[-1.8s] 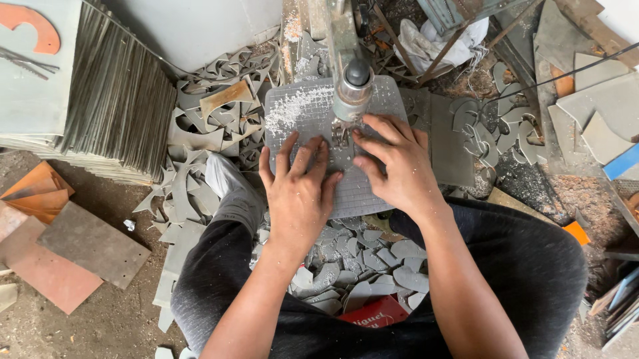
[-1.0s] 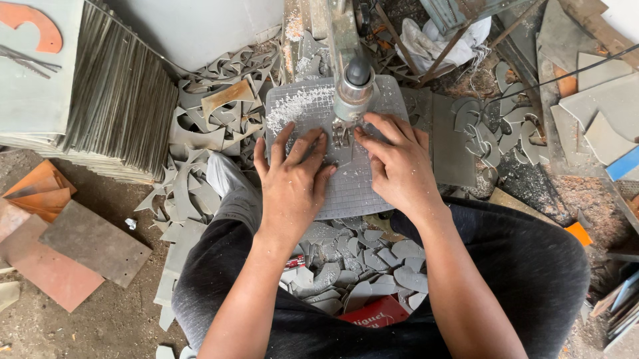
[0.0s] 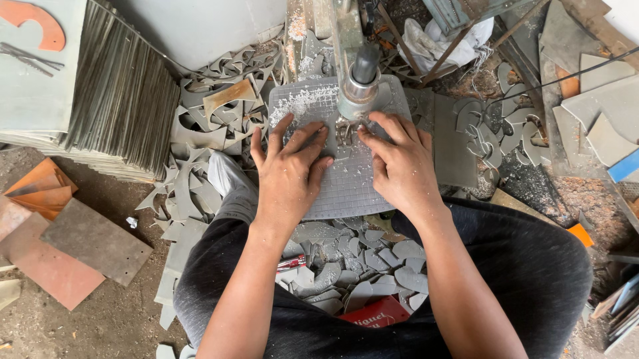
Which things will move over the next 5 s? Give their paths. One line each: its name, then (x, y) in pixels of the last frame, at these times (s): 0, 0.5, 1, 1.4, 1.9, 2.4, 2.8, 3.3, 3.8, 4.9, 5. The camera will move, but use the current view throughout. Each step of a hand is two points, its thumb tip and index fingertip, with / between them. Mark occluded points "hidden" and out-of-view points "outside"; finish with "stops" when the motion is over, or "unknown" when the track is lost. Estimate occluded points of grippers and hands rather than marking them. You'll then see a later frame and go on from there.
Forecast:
gray sheet cutout: (343, 146) (343, 143) (342, 140) (342, 137) (343, 134) (342, 131) (346, 126) hidden hidden hidden hidden
left hand: (329, 163)/(326, 136) (329, 159)/(326, 133) (326, 155)/(326, 129) (325, 153)/(325, 126) (325, 149)/(325, 124) (321, 145)/(323, 120) (308, 137)/(312, 117) (315, 162)/(314, 140) (341, 264)/(339, 257) (371, 264)/(377, 253) (383, 253)/(391, 241)
right hand: (379, 156)/(361, 135) (379, 156)/(361, 133) (380, 156)/(362, 133) (379, 155)/(361, 132) (379, 154)/(361, 129) (379, 154)/(362, 128) (380, 147)/(367, 125) (485, 116)/(487, 94) (409, 134)/(412, 117) stops

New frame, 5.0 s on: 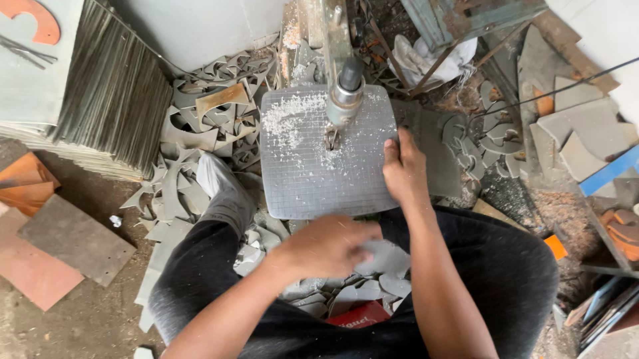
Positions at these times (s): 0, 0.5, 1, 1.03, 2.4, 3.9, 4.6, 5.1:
curved light gray sheet piece: (377, 257) (330, 192) (392, 173) (398, 168) (342, 167) (341, 161) stops
left hand: (364, 257)/(372, 246) (314, 209)/(323, 177) (316, 190)/(308, 170) (321, 192)/(314, 173) (305, 189)/(315, 170) (312, 180)/(316, 164) (309, 175)/(314, 158) (306, 169)/(312, 151)
right hand: (389, 142)/(392, 128) (389, 148)/(401, 125) (403, 177)/(397, 159) (405, 175)/(402, 154) (353, 187)/(361, 148) (356, 178)/(362, 144) (353, 177)/(363, 146) (348, 179)/(364, 156)

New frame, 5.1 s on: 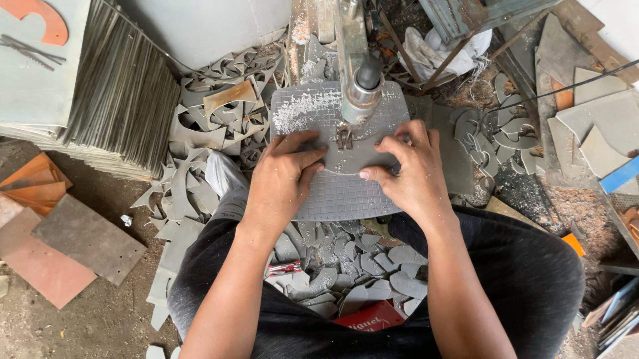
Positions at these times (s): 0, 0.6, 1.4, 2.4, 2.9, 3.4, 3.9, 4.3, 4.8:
curved light gray sheet piece: (354, 156) (355, 153) (354, 151) (347, 154) stops
left hand: (319, 168)/(326, 149) (318, 165)/(321, 146) (320, 163)/(319, 144) (352, 173)/(315, 131) (355, 171)/(317, 124) (351, 172)/(321, 114) (344, 172)/(329, 108) (337, 167)/(324, 116) (346, 175)/(326, 127)
right hand: (363, 177)/(379, 152) (365, 172)/(379, 150) (362, 169)/(378, 150) (365, 178)/(376, 160) (362, 178)/(374, 161) (367, 184)/(369, 163) (359, 186)/(365, 166) (354, 186)/(360, 165) (348, 188)/(369, 152)

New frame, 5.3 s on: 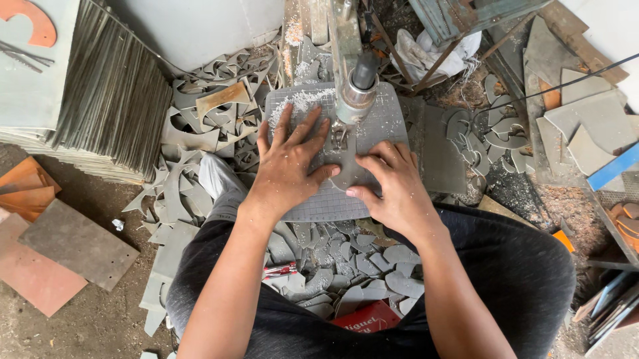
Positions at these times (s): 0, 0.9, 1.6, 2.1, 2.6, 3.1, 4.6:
curved light gray sheet piece: (337, 156) (338, 155) (337, 155) (338, 152) (338, 150) (339, 147) (340, 137)
left hand: (337, 175)/(326, 124) (332, 165)/(327, 124) (340, 179)/(321, 139) (341, 178)/(324, 139) stops
right hand: (350, 194)/(359, 161) (342, 188)/(356, 159) (353, 186)/(351, 160) (373, 159)/(358, 132) stops

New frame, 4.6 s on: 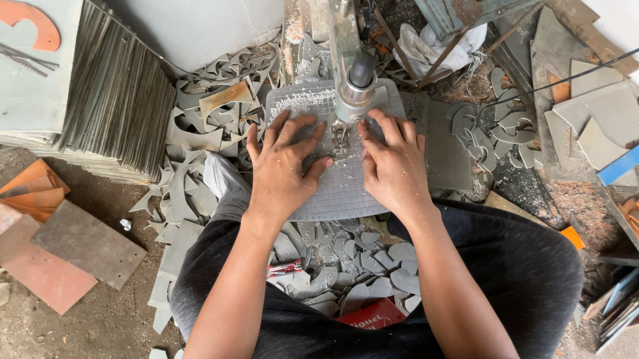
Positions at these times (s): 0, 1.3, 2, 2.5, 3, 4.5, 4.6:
curved light gray sheet piece: (340, 137) (341, 129) (342, 125) (342, 123) (385, 105) hidden hidden
left hand: (329, 166)/(324, 134) (325, 159)/(322, 129) (325, 155)/(321, 123) (325, 153)/(320, 123) (307, 143)/(304, 117) (337, 269)/(341, 254) (353, 279)/(363, 263)
right hand: (372, 158)/(361, 130) (372, 157)/(362, 129) (372, 155)/(363, 129) (371, 154)/(363, 129) (393, 141)/(392, 115) (384, 159)/(391, 132) (385, 159)/(390, 132)

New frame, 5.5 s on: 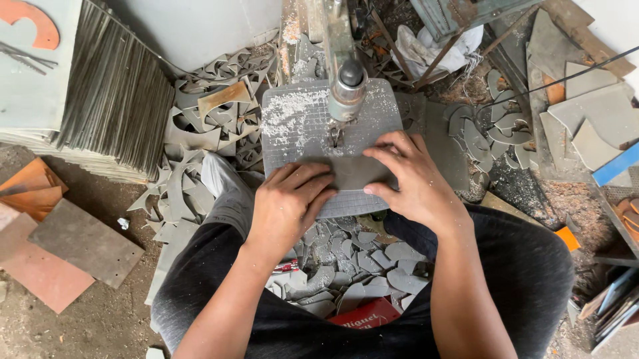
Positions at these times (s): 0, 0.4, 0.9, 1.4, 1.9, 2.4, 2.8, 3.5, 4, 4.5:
curved dark gray sheet piece: (349, 173) (349, 163) (346, 159) (345, 157) (345, 156) (346, 154) stops
left hand: (332, 194)/(329, 178) (323, 184)/(326, 170) (323, 181)/(326, 167) (324, 180)/(325, 167) (326, 178)/(326, 165) (324, 177)/(326, 163) (324, 174)/(325, 162) (321, 172)/(324, 159) (319, 169)/(322, 155) (312, 170)/(320, 155)
right hand: (368, 191)/(366, 153) (367, 181)/(367, 144) (364, 171)/(364, 139) (364, 169)/(362, 137) (365, 166)/(360, 134) (364, 166)/(361, 133) (363, 166)/(362, 133) (362, 168)/(367, 135) (361, 167)/(367, 138) (357, 171)/(368, 145)

